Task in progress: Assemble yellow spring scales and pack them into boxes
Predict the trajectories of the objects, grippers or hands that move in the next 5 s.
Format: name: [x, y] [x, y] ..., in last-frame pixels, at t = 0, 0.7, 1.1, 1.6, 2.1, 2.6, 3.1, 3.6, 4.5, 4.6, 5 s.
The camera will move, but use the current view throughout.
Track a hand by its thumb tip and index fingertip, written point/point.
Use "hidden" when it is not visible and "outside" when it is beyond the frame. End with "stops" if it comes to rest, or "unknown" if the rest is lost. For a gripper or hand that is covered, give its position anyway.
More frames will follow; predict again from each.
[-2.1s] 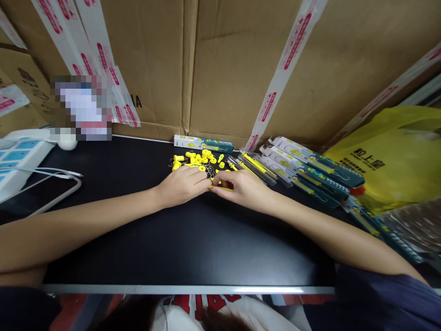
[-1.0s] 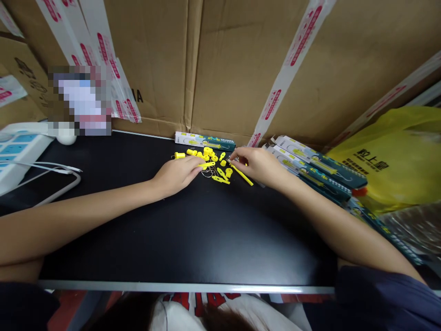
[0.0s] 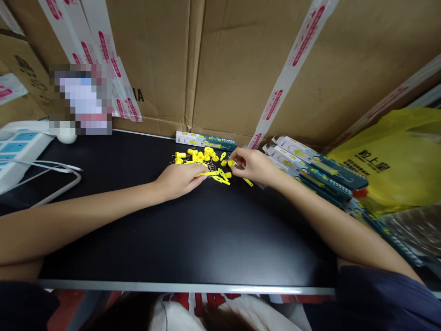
yellow spring scale rod: [206, 174] [208, 177] [208, 179] [205, 179] [205, 178] [204, 183] [207, 177] [211, 167] [198, 165] stops
yellow plastic end cap: [232, 164] [225, 172] [221, 178] [219, 178] [221, 177] [216, 185] [200, 178] [199, 169] hidden hidden hidden
left hand: [204, 177]/[205, 174] [206, 179]/[207, 177] [205, 181]/[207, 180] [208, 182]/[210, 180] [206, 180]/[207, 180] [209, 186]/[210, 179] [210, 188]/[212, 175] [206, 175]/[207, 169] [202, 167]/[202, 166] stops
right hand: [233, 168]/[231, 164] [222, 178]/[222, 171] [220, 185]/[216, 179] [219, 185]/[218, 176] [219, 185]/[221, 177] [214, 180]/[222, 190] [217, 177]/[219, 187] [225, 159]/[227, 174] [222, 170]/[220, 171] [220, 171]/[216, 172] [219, 167]/[217, 172]

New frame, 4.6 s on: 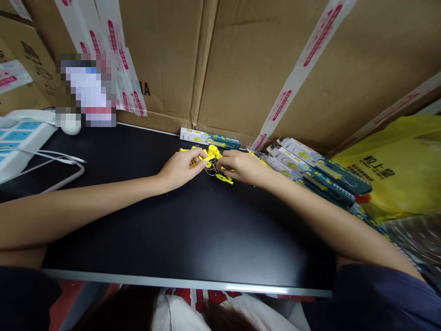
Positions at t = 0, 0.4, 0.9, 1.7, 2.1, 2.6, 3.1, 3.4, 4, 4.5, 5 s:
small metal hook: hidden hidden hidden hidden hidden [225, 158] [218, 166] [218, 166] [220, 166] hidden hidden
left hand: [206, 163]/[206, 163] [205, 165]/[205, 165] [206, 166]/[206, 165] [206, 165]/[206, 164] [206, 166]/[206, 165] [207, 167]/[207, 166] [208, 166]/[208, 164] [213, 168]/[210, 171] [215, 171]/[204, 177] [214, 172]/[209, 180] [212, 167]/[207, 176]
right hand: [224, 169]/[220, 170] [223, 166]/[220, 170] [227, 159]/[225, 158] [222, 167]/[217, 164] [223, 166]/[221, 164] [227, 161]/[229, 158] [218, 163]/[228, 158] [210, 179]/[219, 175] [214, 175]/[219, 168] [217, 162]/[220, 169] [213, 168]/[219, 168]

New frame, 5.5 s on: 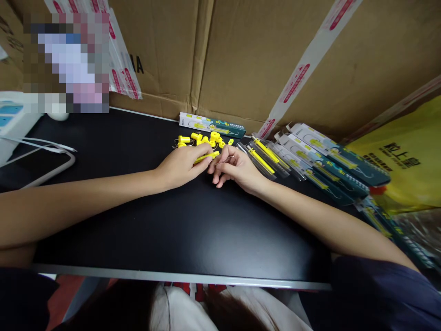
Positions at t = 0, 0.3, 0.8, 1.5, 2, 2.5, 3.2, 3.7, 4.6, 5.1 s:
yellow spring scale rod: [207, 157] [206, 159] [205, 158] [204, 158] [205, 157] [203, 161] [203, 163] [203, 167] stops
small metal hook: hidden [220, 160] [222, 161] [219, 160] [217, 160] [216, 158] [215, 160] [214, 163] [212, 168] [211, 168]
left hand: [210, 160]/[209, 163] [210, 162]/[208, 165] [211, 160]/[209, 166] [212, 156]/[205, 166] [209, 160]/[206, 164] [212, 160]/[207, 169] [211, 163]/[209, 172] [208, 168]/[204, 178] [203, 172]/[200, 180] [204, 171]/[202, 181]
right hand: [213, 167]/[224, 160] [214, 167]/[221, 162] [212, 170]/[223, 164] [215, 157]/[223, 161] [218, 152]/[221, 168] [217, 157]/[221, 165] [216, 163]/[217, 170] [212, 169]/[217, 173] stops

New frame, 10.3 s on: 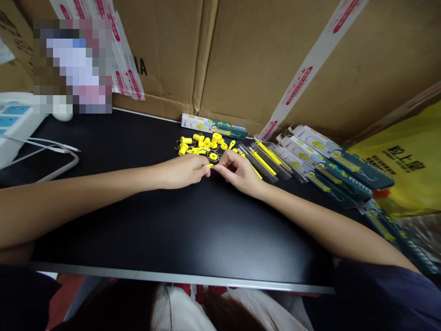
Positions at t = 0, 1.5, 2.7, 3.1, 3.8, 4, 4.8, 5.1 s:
small metal hook: [214, 165] [213, 169] [216, 164] [219, 162] [219, 169] [221, 173] hidden hidden
left hand: [205, 167]/[205, 178] [208, 172]/[203, 177] [210, 167]/[212, 175] [211, 164]/[213, 171] [226, 179]/[207, 174] [224, 181]/[208, 178] [221, 185]/[226, 184] [218, 189]/[210, 186]
right hand: [212, 169]/[224, 171] [210, 174]/[220, 174] [216, 170]/[219, 171] [220, 166]/[226, 174] [216, 176]/[223, 181] [215, 180]/[224, 183] [221, 166]/[225, 173] [219, 167]/[226, 173]

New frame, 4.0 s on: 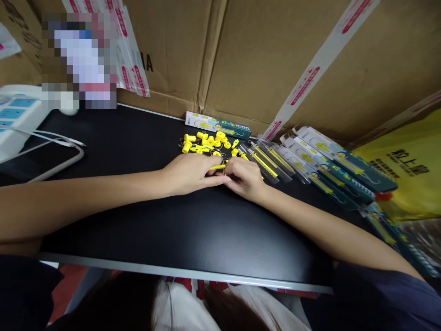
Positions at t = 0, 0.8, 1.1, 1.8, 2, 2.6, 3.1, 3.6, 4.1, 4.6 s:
yellow spring scale rod: [215, 167] [215, 171] [215, 172] [215, 175] [214, 175] [212, 165] [214, 141] [211, 133] [206, 132] [206, 159]
yellow plastic end cap: hidden hidden hidden hidden hidden hidden hidden [218, 151] [202, 155] [194, 172]
small metal hook: [225, 171] hidden hidden [227, 170] [227, 169] [228, 164] [229, 159] [221, 159] [209, 164] [187, 184]
left hand: [227, 179]/[211, 175] [225, 183]/[229, 182] [221, 187]/[213, 184] [225, 182]/[217, 193] [223, 182]/[211, 186] [208, 168]/[209, 162] [214, 130]/[211, 96] [214, 126]/[216, 130] [211, 121]/[216, 123] [219, 152]/[215, 158]
right hand: [218, 177]/[227, 181] [225, 165]/[229, 171] [223, 165]/[230, 171] [222, 156]/[227, 169] [223, 156]/[229, 168] [216, 162]/[220, 164] [228, 147]/[225, 157] [221, 158]/[221, 157] [214, 166]/[212, 170] [230, 149]/[224, 153]

